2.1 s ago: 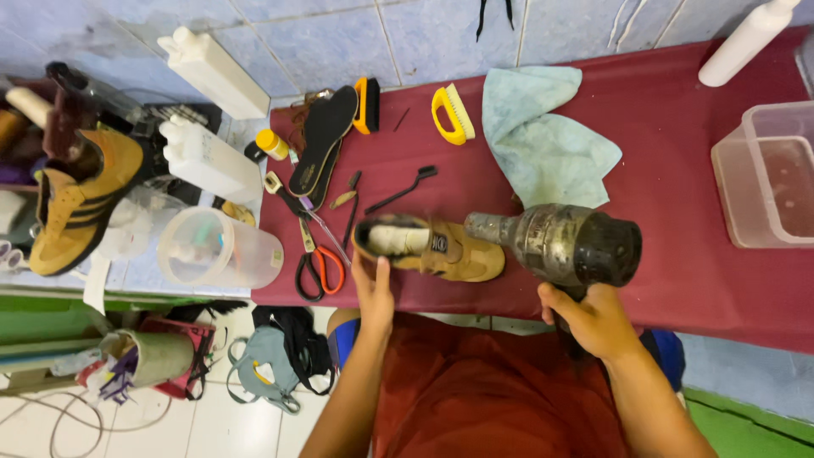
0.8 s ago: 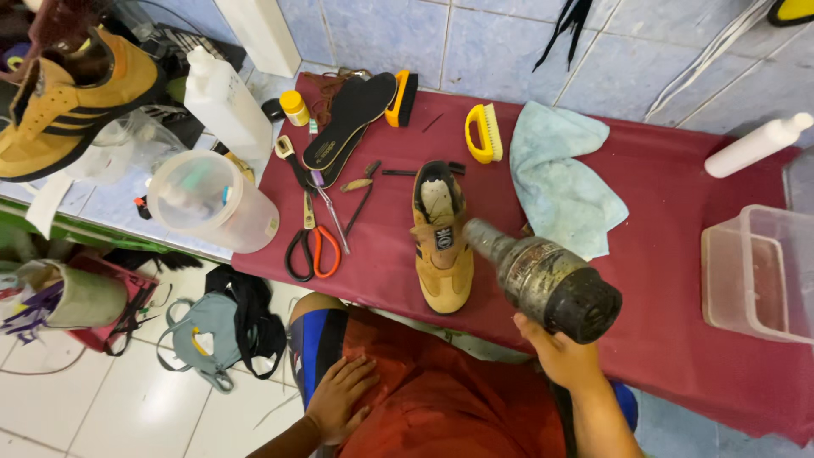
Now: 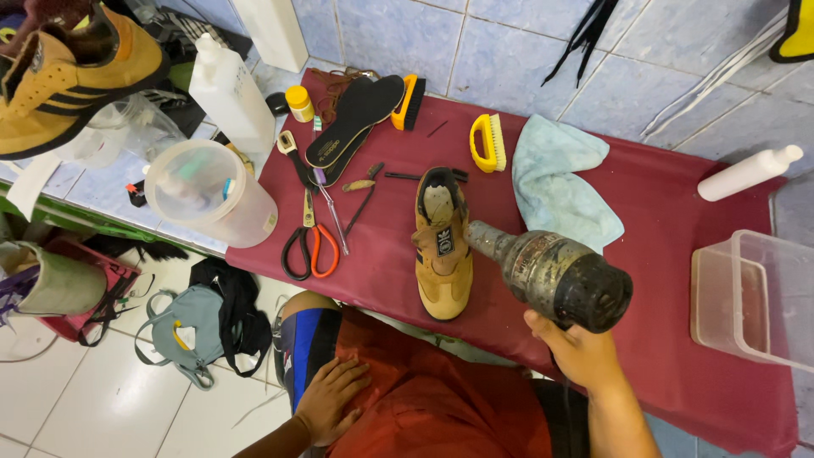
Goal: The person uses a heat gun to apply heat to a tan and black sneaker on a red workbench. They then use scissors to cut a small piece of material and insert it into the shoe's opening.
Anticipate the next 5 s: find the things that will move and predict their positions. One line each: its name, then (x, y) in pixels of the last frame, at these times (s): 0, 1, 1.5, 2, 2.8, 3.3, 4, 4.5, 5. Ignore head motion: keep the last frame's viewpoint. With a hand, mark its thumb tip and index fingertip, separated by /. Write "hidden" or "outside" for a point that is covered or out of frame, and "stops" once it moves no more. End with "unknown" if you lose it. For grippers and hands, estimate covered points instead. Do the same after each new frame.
tan sneaker with black stripes: (443, 244) (443, 244) (443, 244) (443, 244) (443, 244) (467, 248) (476, 232) stops
grey and black heat gun: (557, 275) (545, 230) (484, 350) (474, 369) (495, 384) (512, 364) (494, 331) (480, 314) (519, 293)
left hand: (364, 418)/(375, 387) (365, 415)/(375, 386) (363, 411)/(374, 382) (437, 355)/(422, 307) (435, 367)/(433, 366) (417, 273)/(403, 227) (422, 270)/(400, 254) stops
right hand: (534, 322)/(539, 307) (524, 275)/(527, 296) (500, 339)/(507, 326) (443, 312)/(466, 317) (493, 353)/(467, 302) (507, 375)/(521, 344) (481, 374)/(488, 357) (483, 358)/(487, 350) (503, 331)/(512, 319)

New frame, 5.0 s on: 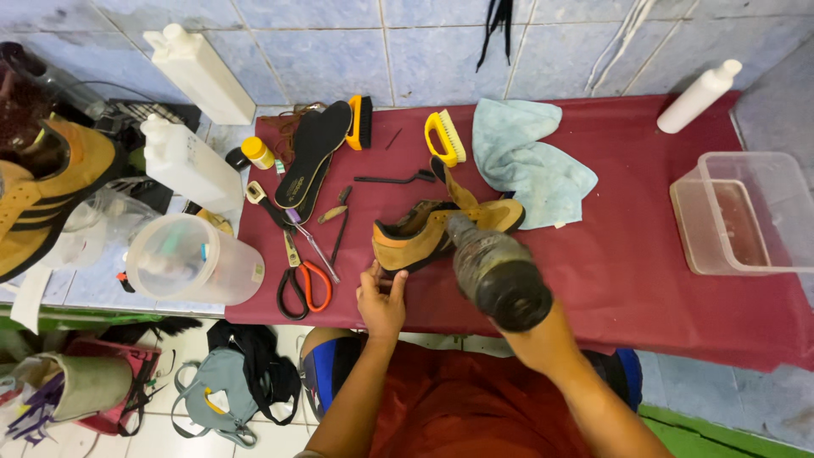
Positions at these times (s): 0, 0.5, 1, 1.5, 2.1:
tan sneaker with black stripes: (438, 230) (444, 228) (445, 228) (450, 226) (453, 241)
grey and black heat gun: (496, 274) (553, 265) (544, 283) (497, 302) (593, 279)
right hand: (489, 313)/(496, 300) (532, 304)/(540, 297) (523, 323)/(528, 301) (489, 340)/(492, 316) (569, 321)/(572, 312)

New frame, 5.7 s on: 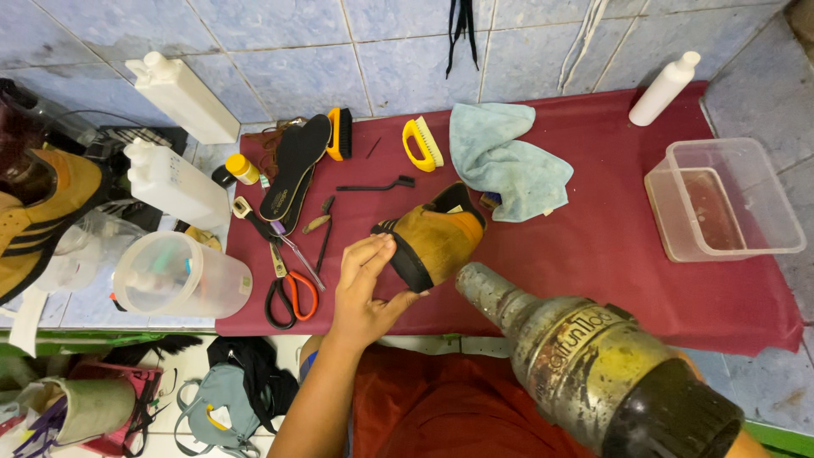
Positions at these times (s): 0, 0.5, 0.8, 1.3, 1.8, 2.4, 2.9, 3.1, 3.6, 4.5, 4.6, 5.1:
tan sneaker with black stripes: (432, 239) (436, 233) (415, 245) (428, 291) (415, 246) (393, 279) (394, 280) (407, 280) (418, 282) (458, 409) (463, 410) (471, 405)
grey and black heat gun: hidden hidden (647, 312) (590, 256) (580, 249) stops
small tan piece of rubbery material: (317, 223) (317, 223) (317, 223) (317, 223) (317, 223) (313, 224) (318, 203) (477, 259) (589, 326) (554, 396) (560, 402) (559, 427)
left hand: (425, 294)/(394, 251) (427, 287)/(391, 240) (398, 279)/(351, 238) (384, 289)/(374, 266) (374, 255)/(355, 237) (376, 309)/(350, 263) (373, 318)/(357, 269) (378, 320)/(360, 270) (365, 263)/(361, 230) (478, 359)/(507, 331) (483, 361)/(511, 331) (476, 367)/(511, 323)

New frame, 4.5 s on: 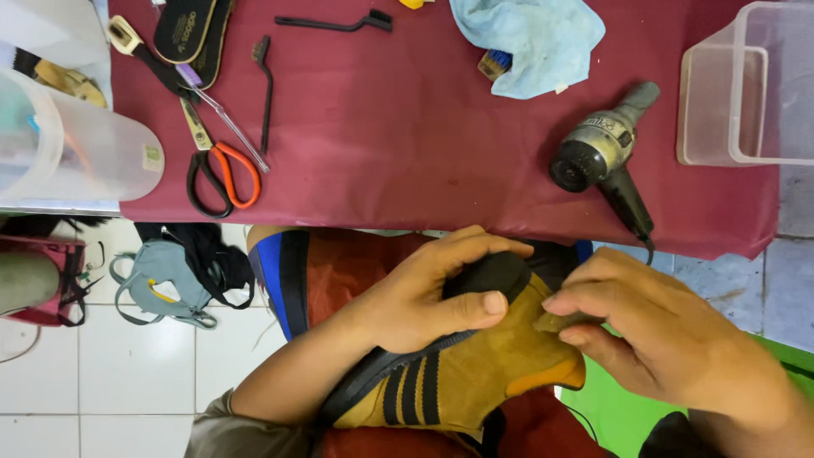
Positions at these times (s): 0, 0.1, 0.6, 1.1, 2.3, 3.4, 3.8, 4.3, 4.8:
tan sneaker with black stripes: (464, 363) (471, 365) (490, 372) (502, 369) (437, 262) (466, 267) (451, 263) (417, 120) (382, 166)
small tan piece of rubbery material: (557, 323) (563, 330) (564, 361) (568, 374) (534, 266) (545, 139) (537, 153) (525, 174) (245, 212)
left hand: (504, 310)/(531, 260) (511, 313)/(537, 260) (511, 333)/(544, 254) (524, 334)/(557, 258) (410, 164)/(444, 162) (451, 350)/(448, 307) (438, 307)/(435, 287) (454, 144)/(448, 162) (212, 256)/(207, 218)
right hand: (574, 344)/(555, 309) (572, 355)/(557, 320) (579, 371)/(572, 347) (582, 385)/(574, 368) (529, 289)/(518, 263) (514, 193)/(531, 163) (514, 177)/(511, 153) (527, 197)/(497, 181) (222, 246)/(218, 226)

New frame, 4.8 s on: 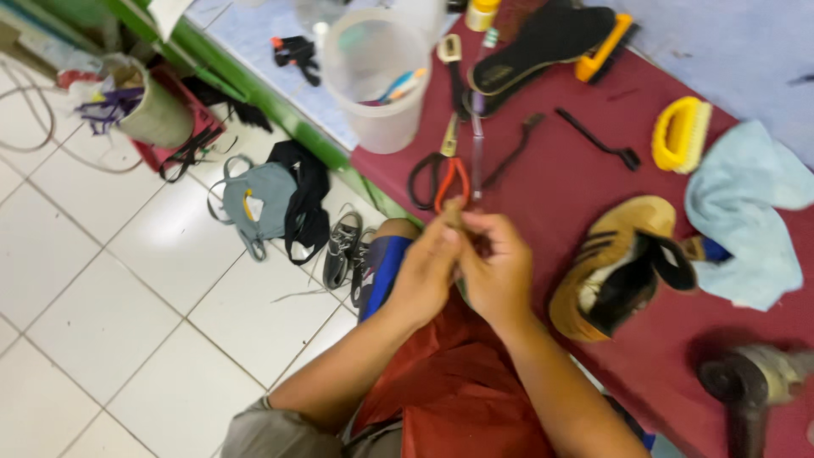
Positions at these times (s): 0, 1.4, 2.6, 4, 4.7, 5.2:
scissors with red and black handles: (444, 165) (449, 342) (431, 346) (443, 328) (456, 328) (461, 319)
small tan piece of rubbery material: (454, 219) (402, 288) (389, 302) (420, 298) (433, 299) (436, 293)
left hand: (453, 244)/(464, 214) (394, 297)/(408, 290) (390, 309)/(398, 311) (421, 314)/(420, 322) (443, 315)/(441, 314) (447, 310)/(446, 318)
right hand: (456, 240)/(466, 224) (428, 400)/(448, 301) (417, 372)/(446, 367) (422, 360)/(458, 339) (416, 381)/(470, 331) (422, 367)/(480, 324)

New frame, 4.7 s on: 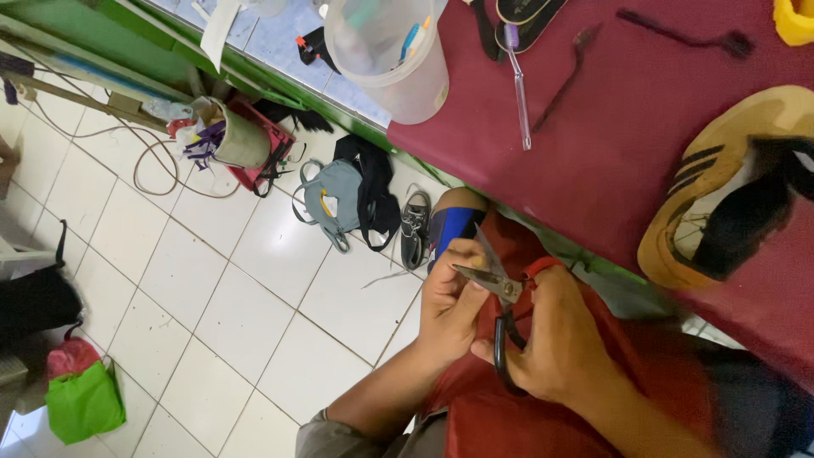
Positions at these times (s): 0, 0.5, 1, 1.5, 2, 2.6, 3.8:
scissors with red and black handles: (510, 295) (516, 284) (510, 277) (514, 287) (513, 283) (512, 288) (507, 280)
left hand: (481, 283)/(481, 282) (484, 278)/(489, 285) (479, 266)/(486, 263) (482, 274)/(490, 285) (478, 269)/(490, 270) (479, 276)/(474, 278) (462, 263)/(461, 259)
right hand: (476, 353)/(529, 297) (483, 339)/(543, 287) (496, 308)/(539, 290) (485, 337)/(536, 297) (488, 327)/(546, 301) (479, 340)/(524, 298) (489, 310)/(527, 311)

